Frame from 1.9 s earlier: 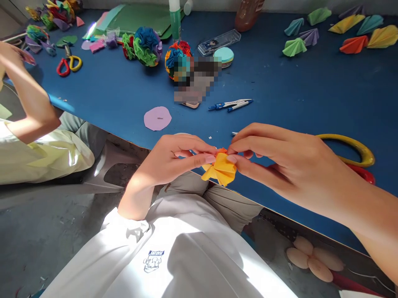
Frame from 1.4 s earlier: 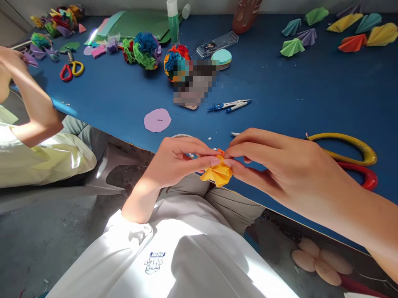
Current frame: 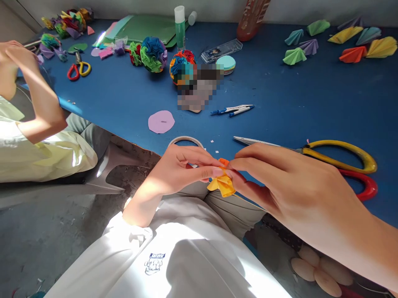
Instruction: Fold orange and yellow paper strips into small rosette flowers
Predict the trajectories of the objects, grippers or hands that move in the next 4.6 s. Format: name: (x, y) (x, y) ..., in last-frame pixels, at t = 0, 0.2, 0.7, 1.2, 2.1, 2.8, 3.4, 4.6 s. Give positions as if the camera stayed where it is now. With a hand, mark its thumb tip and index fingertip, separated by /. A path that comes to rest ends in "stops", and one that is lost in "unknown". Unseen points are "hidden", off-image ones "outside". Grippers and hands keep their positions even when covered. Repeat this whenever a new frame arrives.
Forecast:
orange and yellow paper rosette: (223, 179) (223, 177) (223, 178) (226, 180) (226, 170) (230, 195) (231, 193) (227, 172)
left hand: (227, 172)/(229, 169) (223, 168)/(229, 165) (230, 183)/(226, 171) (223, 180)/(228, 170) (220, 165)/(224, 168) (223, 182)/(223, 182) (225, 185)/(226, 178) (220, 163)/(218, 165)
right hand: (228, 170)/(226, 170) (232, 170)/(232, 174) (234, 175)/(236, 187) (231, 174)/(234, 182) (231, 168)/(232, 174) (238, 185)/(235, 195) (240, 184)/(236, 193) (238, 149)/(230, 157)

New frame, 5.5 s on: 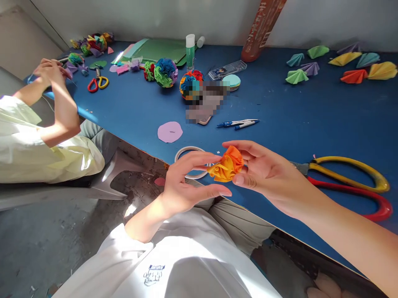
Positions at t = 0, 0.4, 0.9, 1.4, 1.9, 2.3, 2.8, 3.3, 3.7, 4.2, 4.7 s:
orange and yellow paper rosette: (226, 166) (225, 157) (225, 155) (221, 160) (222, 162) (223, 162) (224, 162) (224, 162) (219, 162) (210, 161) (213, 169)
left hand: (229, 189)/(223, 160) (220, 164)/(213, 139) (213, 157)/(208, 140) (219, 167)/(212, 144) (215, 164)/(210, 153) (215, 168)/(213, 167) (216, 173)/(214, 171) (224, 178)/(215, 160) (217, 174)/(210, 155) (208, 172)/(204, 158) (208, 171)/(212, 159)
right hand: (229, 173)/(218, 146) (233, 160)/(222, 142) (238, 156)/(222, 143) (225, 170)/(223, 153) (221, 180)/(231, 158) (218, 184)/(232, 160) (220, 185)/(235, 159) (231, 178)/(230, 160) (222, 179)/(226, 162) (224, 167)/(221, 165) (225, 173)/(215, 170)

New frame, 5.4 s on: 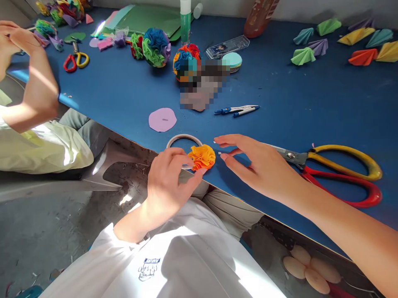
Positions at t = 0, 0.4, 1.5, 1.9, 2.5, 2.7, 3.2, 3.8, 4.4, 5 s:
orange and yellow paper rosette: (202, 158) (203, 160) (205, 163) (206, 163) (207, 164) (207, 162) (207, 162) (208, 163) (206, 162) (219, 151)
left hand: (201, 166)/(193, 162) (194, 161)/(198, 161) (197, 158)/(199, 166) (200, 157)/(197, 164) (204, 160)/(202, 161) (203, 160)/(204, 160) (206, 159)/(208, 162) (206, 157)/(205, 162) (202, 159)/(204, 165) (219, 145)/(217, 151)
right hand: (222, 154)/(213, 143) (213, 159)/(206, 151) (214, 157)/(207, 159) (213, 155)/(205, 159) (212, 162)/(205, 161) (213, 159)/(208, 159) (213, 157)/(209, 161) (212, 157)/(208, 161) (210, 161)/(214, 162) (226, 148)/(229, 153)

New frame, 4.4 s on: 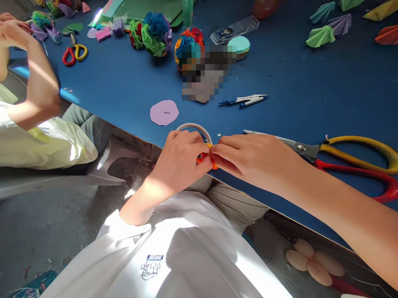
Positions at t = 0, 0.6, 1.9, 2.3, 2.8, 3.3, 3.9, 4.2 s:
orange and yellow paper rosette: (210, 156) (224, 144) (239, 148) (231, 154) (257, 114) (263, 107) (260, 115) (261, 114)
left hand: (205, 153)/(207, 159) (224, 138)/(222, 144) (240, 132)/(238, 142) (237, 143)/(232, 153) (263, 103)/(253, 112) (269, 101)/(261, 108) (268, 114)/(266, 118) (268, 107)/(275, 115)
right hand: (214, 155)/(218, 156) (232, 141)/(234, 146) (260, 136)/(249, 139) (245, 144)/(243, 148) (266, 105)/(271, 110) (275, 101)/(274, 107) (273, 108)/(274, 112) (276, 107)/(273, 112)

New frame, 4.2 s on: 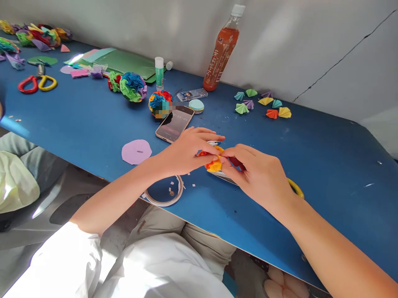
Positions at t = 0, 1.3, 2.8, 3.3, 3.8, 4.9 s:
orange and yellow paper rosette: (215, 160) (221, 150) (216, 154) (215, 153) (211, 156) (207, 164)
left hand: (218, 155)/(224, 161) (216, 152)/(218, 152) (213, 157)/(215, 158) (212, 151)/(216, 156) (210, 155)/(213, 159) (209, 154)/(210, 161)

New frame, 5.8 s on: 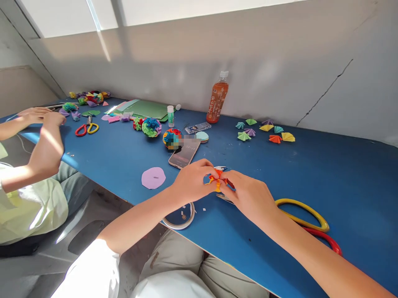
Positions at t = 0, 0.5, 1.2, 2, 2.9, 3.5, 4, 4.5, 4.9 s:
orange and yellow paper rosette: (217, 180) (215, 183) (217, 180) (219, 185) (215, 187) (214, 184) (212, 187) (215, 192) (216, 190)
left hand: (215, 180)/(218, 180) (214, 181)/(212, 182) (210, 178)/(212, 184) (216, 180)/(210, 182) (214, 180)/(210, 182) (215, 181)/(212, 184) (211, 183)/(210, 188) (212, 187)/(212, 191) (216, 185)/(207, 188)
right hand: (222, 178)/(222, 180) (216, 182)/(219, 184) (212, 182)/(220, 182) (218, 182)/(221, 187) (218, 182)/(217, 185) (219, 180)/(218, 184) (217, 184)/(218, 188) (220, 186)/(220, 190) (219, 183)/(218, 185)

